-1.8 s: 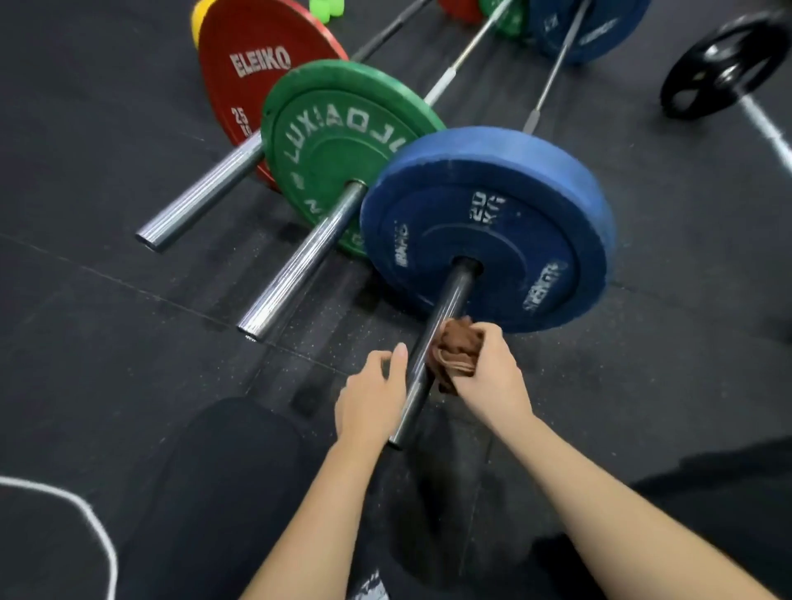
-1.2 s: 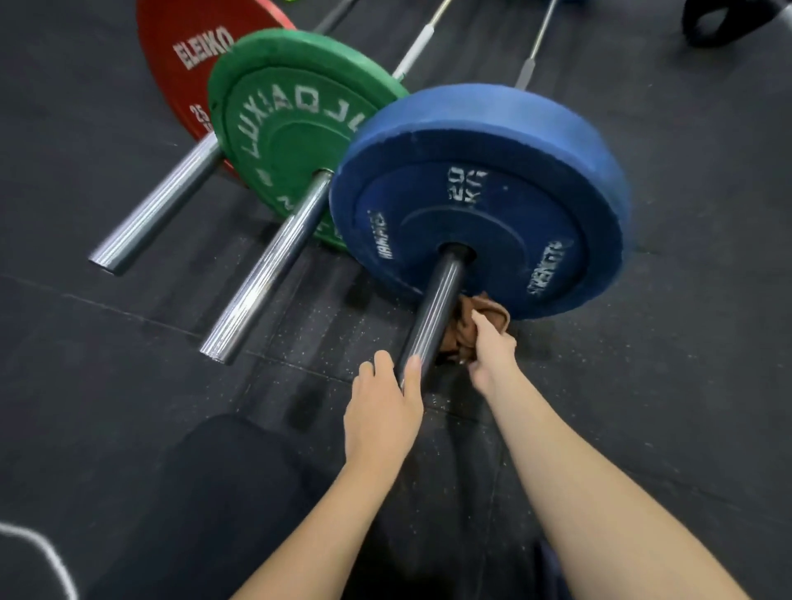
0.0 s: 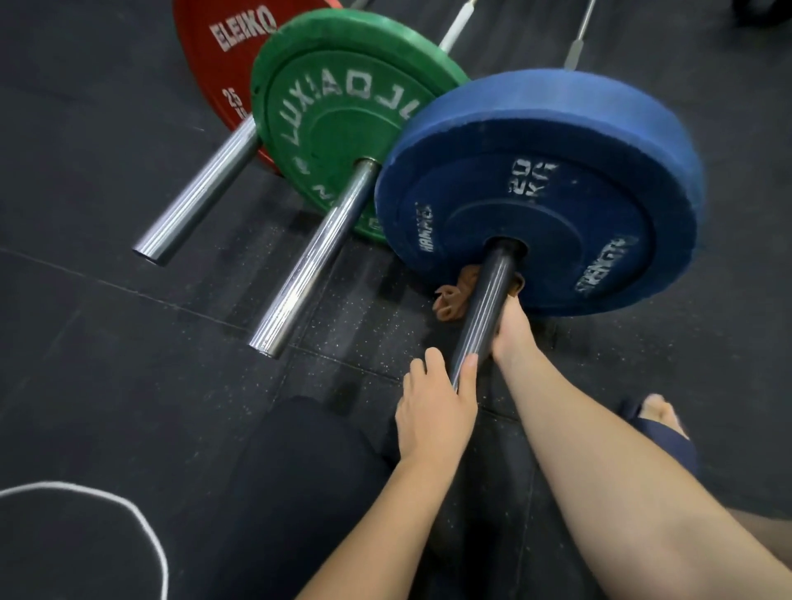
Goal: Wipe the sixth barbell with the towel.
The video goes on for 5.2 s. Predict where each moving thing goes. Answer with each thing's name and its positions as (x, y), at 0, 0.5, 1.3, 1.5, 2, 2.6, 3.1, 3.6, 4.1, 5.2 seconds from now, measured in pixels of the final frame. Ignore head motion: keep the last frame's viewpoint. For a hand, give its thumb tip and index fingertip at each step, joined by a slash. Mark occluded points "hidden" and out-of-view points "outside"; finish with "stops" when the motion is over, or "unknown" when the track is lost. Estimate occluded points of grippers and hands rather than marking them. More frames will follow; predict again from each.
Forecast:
brown towel: (468, 293) (471, 295) (472, 315) (469, 306) (478, 313) (503, 353) (502, 350) (501, 339) (497, 347) (478, 402)
barbell with blue plates: (538, 195) (538, 198) (526, 206) (530, 203) (543, 198) (556, 199) (565, 199) stops
right hand: (500, 278)/(480, 286) (498, 283)/(489, 282) (491, 300)/(481, 292) (495, 286)/(478, 287) (497, 298)/(491, 289) (513, 329)/(502, 331) (512, 303)/(479, 322) (492, 342)/(478, 319) (491, 355)/(522, 314) (469, 410)/(458, 378)

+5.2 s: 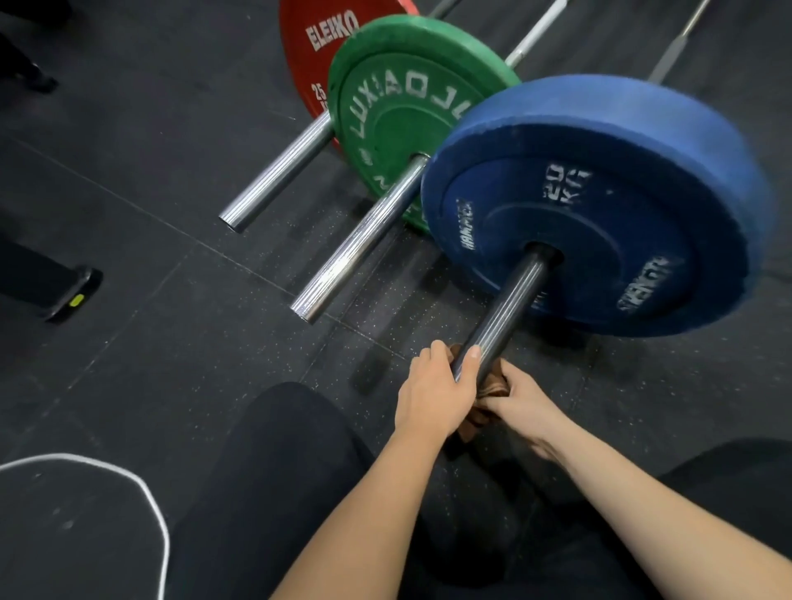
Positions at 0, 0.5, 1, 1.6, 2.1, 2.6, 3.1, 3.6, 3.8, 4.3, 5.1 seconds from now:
brown towel: (483, 398) (490, 401) (470, 432) (452, 459) (507, 384) (563, 292) (556, 295) (548, 313) (559, 291) (526, 331) (505, 369)
left hand: (475, 348)/(455, 364) (477, 345)/(460, 327) (471, 348)/(470, 339) (469, 348)/(465, 333) (468, 344)/(448, 362) (470, 344)/(455, 374) (469, 344)/(454, 370) (470, 344)/(456, 368) (467, 340)/(459, 374) (463, 345)/(461, 376) (457, 345)/(467, 383)
right hand: (472, 404)/(468, 372) (477, 400)/(475, 374) (462, 426)/(457, 402) (448, 459)/(435, 434) (503, 381)/(500, 360) (563, 298)/(581, 270) (553, 295)/(564, 268) (545, 312)/(551, 286) (553, 294)/(565, 265) (519, 327)/(524, 299) (496, 375)/(500, 342)

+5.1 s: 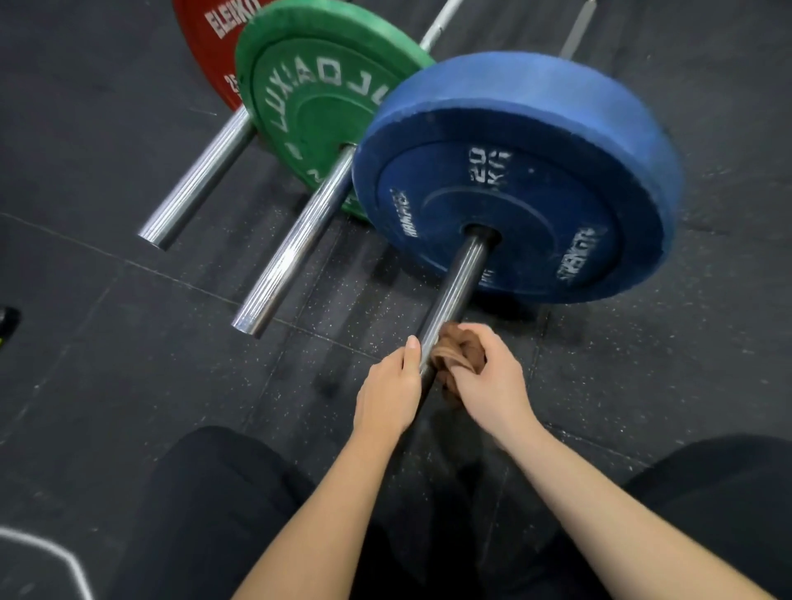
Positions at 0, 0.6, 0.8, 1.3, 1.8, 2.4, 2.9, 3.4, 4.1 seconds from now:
brown towel: (457, 356) (450, 387) (440, 410) (423, 439) (423, 457) (443, 334) (380, 350) (348, 359) (419, 309)
barbell with blue plates: (516, 179) (516, 182) (516, 184) (514, 188) (513, 190) (514, 197) (514, 197) (505, 200) (524, 202)
left hand: (408, 339)/(423, 375) (410, 343)/(426, 365) (415, 343)/(426, 376) (411, 346)/(421, 373) (413, 348)/(421, 379) (403, 337)/(407, 310) (374, 338)/(363, 321) (353, 342)/(342, 319) (399, 279)/(407, 269)
right hand: (448, 363)/(448, 331) (441, 389)/(440, 366) (424, 416)/(427, 392) (403, 451)/(409, 420) (409, 467)/(406, 444) (437, 312)/(441, 297) (448, 297)/(476, 305) (418, 324)/(466, 318) (483, 328)/(501, 345)

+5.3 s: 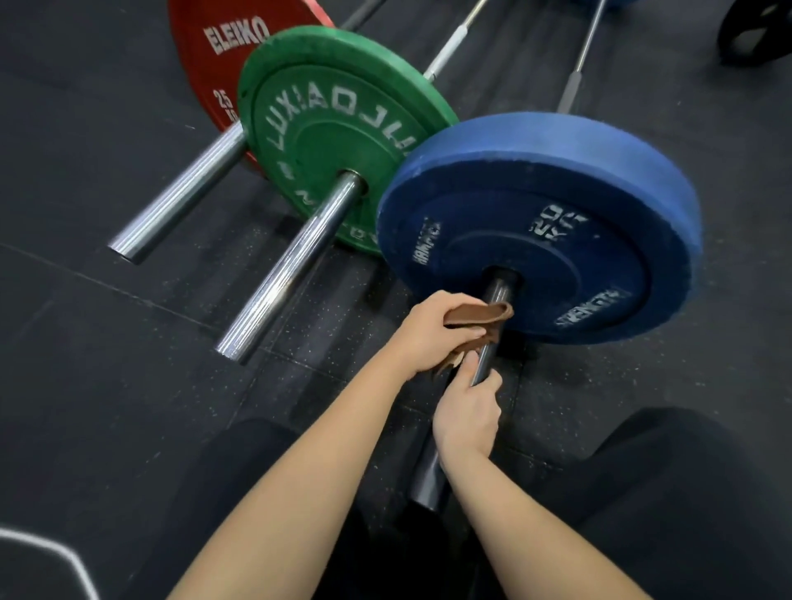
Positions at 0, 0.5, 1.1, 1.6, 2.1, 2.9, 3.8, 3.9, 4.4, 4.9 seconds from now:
brown towel: (476, 325) (482, 297) (475, 305) (463, 334) (442, 362) (427, 411) (410, 458) (412, 456) (409, 483) hidden
barbell with blue plates: (538, 229) (535, 229) (537, 229) (538, 231) (537, 231) (545, 236) (543, 229) (543, 226) (523, 224) (531, 231)
left hand: (479, 333)/(486, 309) (485, 300)/(483, 285) (485, 307)/(480, 294) (469, 336)/(468, 317) (451, 361)/(451, 340) (439, 417)/(436, 393) (429, 461)/(422, 441) (428, 462)/(422, 440) (416, 485)/(408, 459) unknown
right hand: (478, 352)/(488, 368) (480, 352)/(490, 367) (488, 353)/(488, 364) (488, 354)/(480, 365) (486, 357)/(479, 364) (495, 362)/(486, 372) (490, 361)/(488, 369) (487, 359)/(490, 369) (461, 366)/(493, 379) unknown

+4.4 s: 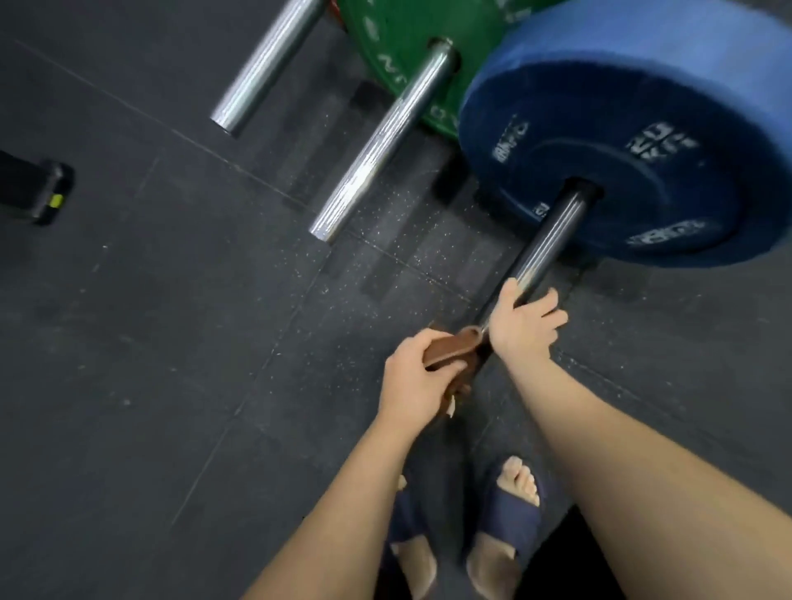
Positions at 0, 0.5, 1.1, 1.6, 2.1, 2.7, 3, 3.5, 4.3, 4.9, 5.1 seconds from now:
brown towel: (455, 361) (331, 240) outside (367, 120) (375, 130) (426, 48) (394, 84) (414, 53) (395, 80) (394, 83) (384, 99)

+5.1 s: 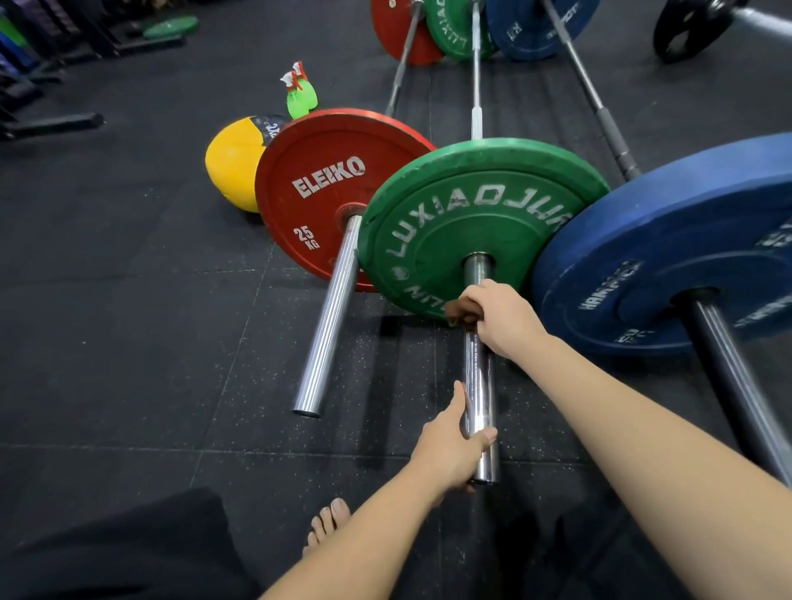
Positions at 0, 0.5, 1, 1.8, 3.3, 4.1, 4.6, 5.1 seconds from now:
brown towel: (464, 312) (464, 314) (467, 341) (477, 372) (534, 389) (494, 329) (496, 344) (501, 343)
left hand: (495, 425)/(455, 370) (481, 421)/(445, 393) (474, 434)/(472, 428) (475, 430)/(464, 419) (488, 366)/(467, 376) (489, 362)/(459, 336) stops
right hand: (491, 315)/(471, 311) (489, 320)/(466, 313) (495, 348)/(466, 344) (504, 381)/(473, 370) (524, 358)/(532, 358) (499, 295)/(470, 305) (498, 311)/(472, 321) (499, 309)/(476, 319)

